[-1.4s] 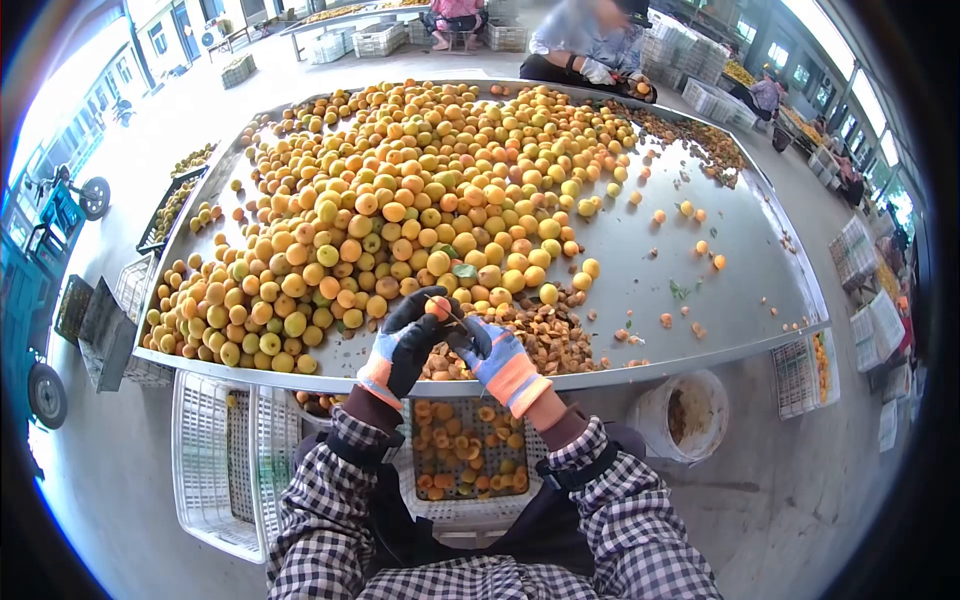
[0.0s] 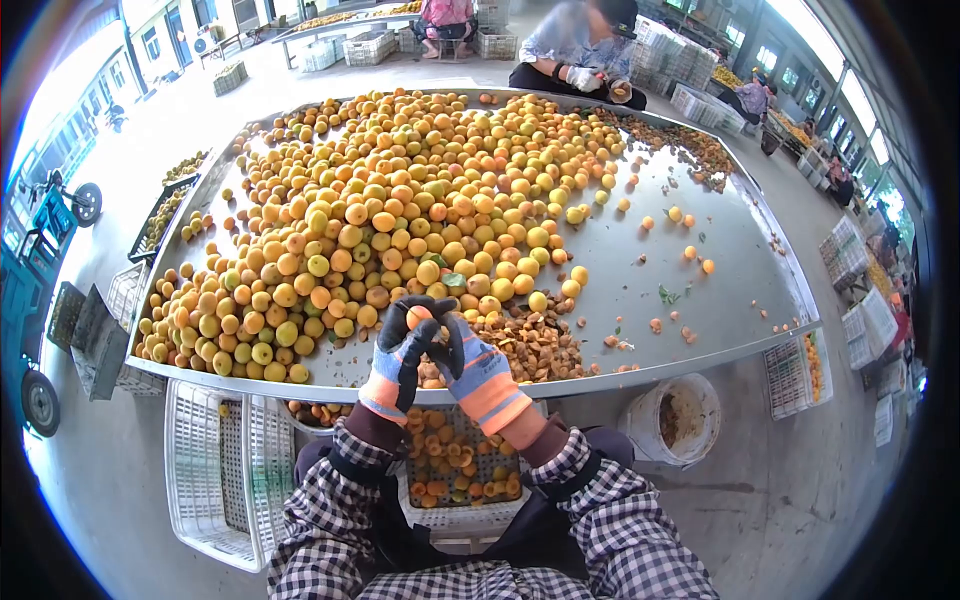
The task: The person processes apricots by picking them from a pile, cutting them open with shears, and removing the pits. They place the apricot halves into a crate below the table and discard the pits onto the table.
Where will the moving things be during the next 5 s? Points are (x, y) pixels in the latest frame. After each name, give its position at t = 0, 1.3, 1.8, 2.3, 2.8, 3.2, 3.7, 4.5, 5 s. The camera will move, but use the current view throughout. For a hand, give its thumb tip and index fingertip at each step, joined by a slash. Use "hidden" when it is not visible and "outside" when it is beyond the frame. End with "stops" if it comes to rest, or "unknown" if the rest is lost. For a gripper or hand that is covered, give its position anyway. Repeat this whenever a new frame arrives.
orange-red apricot: (418, 316) (446, 319) (424, 331) (484, 353) hidden hidden hidden hidden hidden
curved cutting tool with red handle: (444, 327) (463, 321) (498, 370) (569, 314) (552, 306) (559, 297) (549, 312) (558, 292) (502, 294)
left hand: (431, 321)/(433, 295) (432, 332)/(443, 307) (426, 341)/(435, 316) (491, 363)/(497, 344) (490, 366)/(494, 349) (488, 373)/(496, 350) (487, 362)/(494, 337) (345, 301)/(321, 286) (339, 291)/(336, 278)
right hand: (435, 351)/(442, 318) (452, 345)/(452, 315) (491, 384)/(470, 362) (542, 302)/(528, 295) (526, 299)/(520, 294) (538, 285)/(531, 290) (550, 288)/(543, 297) (547, 280)/(539, 287) (481, 306)/(479, 302)

